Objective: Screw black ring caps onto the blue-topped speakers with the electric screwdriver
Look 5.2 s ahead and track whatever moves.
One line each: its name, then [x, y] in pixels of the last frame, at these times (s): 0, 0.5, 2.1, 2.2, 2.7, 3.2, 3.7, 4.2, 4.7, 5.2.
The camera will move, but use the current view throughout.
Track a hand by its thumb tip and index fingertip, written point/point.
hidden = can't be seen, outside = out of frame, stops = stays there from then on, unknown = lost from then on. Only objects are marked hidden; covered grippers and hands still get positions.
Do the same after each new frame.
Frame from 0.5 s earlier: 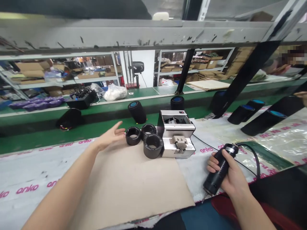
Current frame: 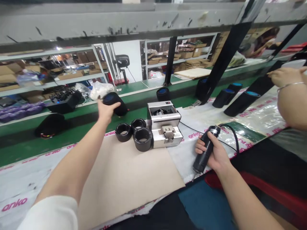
black electric screwdriver: [206, 150] [214, 149] [158, 174] [166, 161] [165, 147] [161, 154] [160, 154] [154, 156] [163, 142] [206, 122]
blue-topped black speaker: [116, 104] [96, 170] [146, 163] [147, 163] [141, 166] [142, 170] [144, 170] [139, 170] [139, 167] [136, 163]
black ring cap: [142, 135] [142, 135] [139, 161] [141, 161] [142, 158] [141, 163] [141, 163] [138, 163] [139, 161] [143, 158]
left hand: [119, 103]/[101, 94] [111, 181]/[93, 154] [153, 175]/[121, 148] [153, 175]/[128, 149] [154, 178]/[124, 145] [156, 176]/[126, 145] [156, 176]/[130, 146] [152, 181]/[138, 143] [153, 176]/[138, 145] [159, 171]/[142, 140]
right hand: [205, 131]/[202, 138] [209, 135]/[206, 136] [149, 182]/[147, 166] [151, 176]/[148, 154] [149, 171]/[146, 143] [150, 176]/[142, 146] [149, 175]/[144, 148] [148, 173]/[142, 149] [154, 160]/[152, 138] [196, 121]/[193, 122]

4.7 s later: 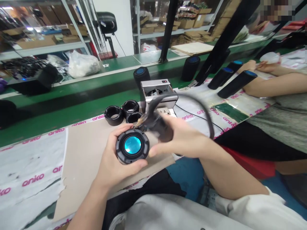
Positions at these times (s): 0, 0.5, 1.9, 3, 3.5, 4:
black electric screwdriver: [159, 127] [212, 102] [195, 68] [230, 43] [216, 48] [202, 53]
blue-topped black speaker: [133, 149] [140, 142] [147, 141] stops
black ring cap: [132, 146] [139, 142] [146, 141] stops
left hand: [148, 160]/[130, 130] [153, 155]/[135, 124] [161, 153]/[141, 124] [156, 145]/[141, 124] stops
right hand: [149, 147]/[146, 122] [202, 100]/[195, 102] [199, 54]/[179, 81] unknown

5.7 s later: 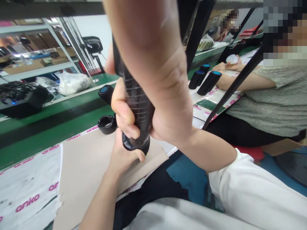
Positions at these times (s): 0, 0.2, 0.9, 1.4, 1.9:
black electric screwdriver: [137, 89] [138, 88] [158, 77] [167, 71] [160, 81]
blue-topped black speaker: [136, 144] [136, 144] [138, 151] [136, 141] [137, 140]
left hand: [147, 155]/[130, 131] [148, 156]/[131, 126] [148, 151]/[136, 141] [150, 149]/[130, 127] [149, 150]/[131, 127]

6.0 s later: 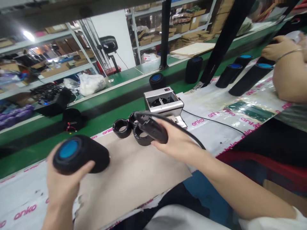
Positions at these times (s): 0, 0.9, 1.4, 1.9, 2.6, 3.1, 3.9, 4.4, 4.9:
black electric screwdriver: [153, 129] [141, 129] [140, 154] [200, 151] [161, 153] [157, 160] [149, 157] [149, 159] [156, 150]
blue-topped black speaker: [82, 155] [115, 176] [126, 177] [131, 181] [133, 177] [133, 175] [132, 174] [132, 175] [129, 177]
black ring cap: [141, 133] [137, 137] [110, 177] [154, 155] [131, 176] [131, 173] [129, 176] [129, 176] [127, 177]
left hand: [96, 156]/[73, 142] [122, 188]/[99, 160] [137, 186]/[105, 159] [147, 207]/[128, 157] [149, 194]/[120, 147] [149, 189]/[109, 145] [151, 190]/[111, 145] [151, 191]/[111, 146] [147, 192]/[124, 155]
right hand: [155, 140]/[151, 128] [142, 139]/[141, 128] [132, 182]/[128, 166] [169, 169]/[174, 147] [146, 178]/[142, 159] [136, 198]/[136, 151] [137, 190]/[141, 158] [139, 192]/[138, 158] [143, 177]/[145, 145]

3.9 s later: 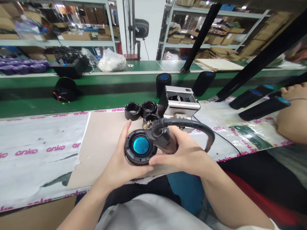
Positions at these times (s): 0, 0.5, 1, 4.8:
black electric screwdriver: [163, 137] [161, 140] [172, 133] [283, 73]
blue-topped black speaker: [141, 148] [140, 148] [140, 148] [161, 138]
black ring cap: [141, 147] [140, 147] [140, 147] [162, 136]
left hand: [154, 165]/[127, 118] [154, 165]/[127, 119] [153, 164]/[138, 130] [171, 149]/[158, 122]
right hand: [146, 159]/[153, 137] [146, 162]/[150, 137] [155, 150]/[161, 128] [268, 47]/[247, 69]

